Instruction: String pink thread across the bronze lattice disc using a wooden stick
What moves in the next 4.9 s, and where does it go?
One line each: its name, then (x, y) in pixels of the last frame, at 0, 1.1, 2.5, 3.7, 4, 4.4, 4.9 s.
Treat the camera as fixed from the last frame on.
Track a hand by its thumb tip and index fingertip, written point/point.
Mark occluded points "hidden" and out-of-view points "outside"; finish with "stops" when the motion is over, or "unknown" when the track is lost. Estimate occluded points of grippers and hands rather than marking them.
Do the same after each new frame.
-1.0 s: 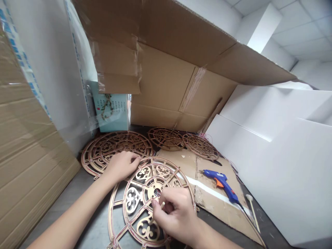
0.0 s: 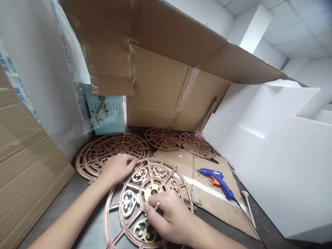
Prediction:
thin wooden stick: (154, 210) (156, 209) (153, 219) (157, 211) (152, 211) (145, 212) (143, 216)
right hand: (146, 211)/(161, 218) (151, 210)/(163, 218) (141, 221)/(157, 226) (147, 210)/(164, 220) (144, 210)/(153, 219) (139, 215)/(143, 216) (136, 224)/(138, 222)

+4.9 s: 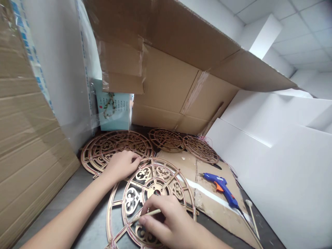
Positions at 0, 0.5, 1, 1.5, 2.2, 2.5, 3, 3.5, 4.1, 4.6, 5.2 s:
thin wooden stick: (147, 215) (147, 216) (165, 196) (160, 196) (154, 203) (153, 204) (153, 206) (153, 201) stops
right hand: (140, 223)/(142, 221) (141, 222)/(141, 220) (162, 193)/(164, 205) (157, 190)/(159, 200) (149, 204)/(148, 209) (149, 205)/(148, 211) (148, 206)/(146, 211) (148, 197)/(150, 211) (147, 195)/(148, 207) (148, 197)/(148, 208) (148, 197)/(149, 210)

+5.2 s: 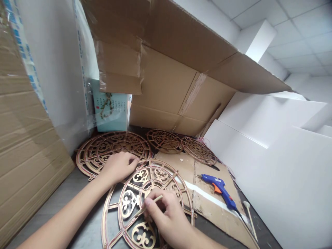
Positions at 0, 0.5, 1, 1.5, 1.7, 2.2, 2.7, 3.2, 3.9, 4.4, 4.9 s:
bronze lattice disc with pink thread: (153, 197) (152, 196) (149, 201) stops
thin wooden stick: (151, 203) (150, 203) (146, 213) (145, 216) (144, 216) (145, 214) (145, 216) (143, 221) (138, 229) stops
left hand: (139, 158)/(136, 166) (139, 158)/(136, 166) (138, 159)/(134, 168) (138, 159)/(134, 169) (142, 159)/(133, 169) (143, 162)/(131, 170) stops
right hand: (145, 200)/(146, 214) (142, 203)/(143, 212) (137, 215)/(134, 222) (137, 217)/(131, 224) (135, 220)/(128, 227) (137, 213)/(132, 226) (137, 217)/(131, 225) (136, 224)/(126, 229) (129, 238)/(120, 234) (129, 237)/(119, 236) (127, 240)/(119, 236)

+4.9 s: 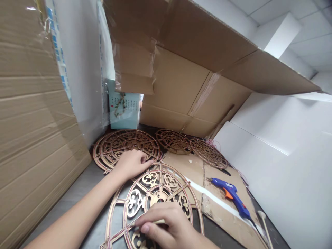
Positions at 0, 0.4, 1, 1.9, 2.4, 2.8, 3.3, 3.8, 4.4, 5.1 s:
thin wooden stick: (150, 224) (150, 225) (151, 224) (169, 196) (155, 216) (153, 221) stops
right hand: (140, 233)/(132, 229) (140, 235)/(131, 229) (143, 232)/(133, 228) (163, 190)/(158, 202) (151, 223)/(141, 223) (148, 227)/(138, 227) stops

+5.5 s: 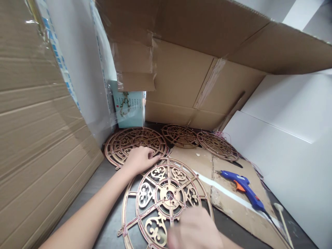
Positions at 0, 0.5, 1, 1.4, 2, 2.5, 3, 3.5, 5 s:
thin wooden stick: (165, 216) (172, 223) (181, 234) (183, 176) (180, 171) (179, 172) (181, 172) (181, 171) (178, 170)

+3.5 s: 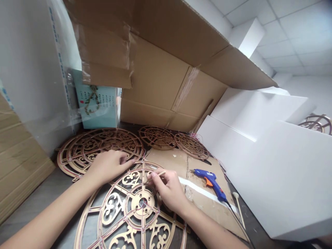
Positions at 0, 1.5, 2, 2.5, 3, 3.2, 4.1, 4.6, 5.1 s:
thin wooden stick: (156, 176) (153, 176) (155, 177) (152, 183) (152, 183) (153, 181) (155, 178) (151, 181) (160, 175)
right hand: (152, 174)/(147, 182) (151, 174)/(146, 184) (151, 174)/(148, 186) (147, 183)/(141, 187) (147, 183)/(142, 186) (149, 181)/(144, 185) (151, 180)/(147, 184) (148, 184)/(144, 188) (155, 173)/(151, 178)

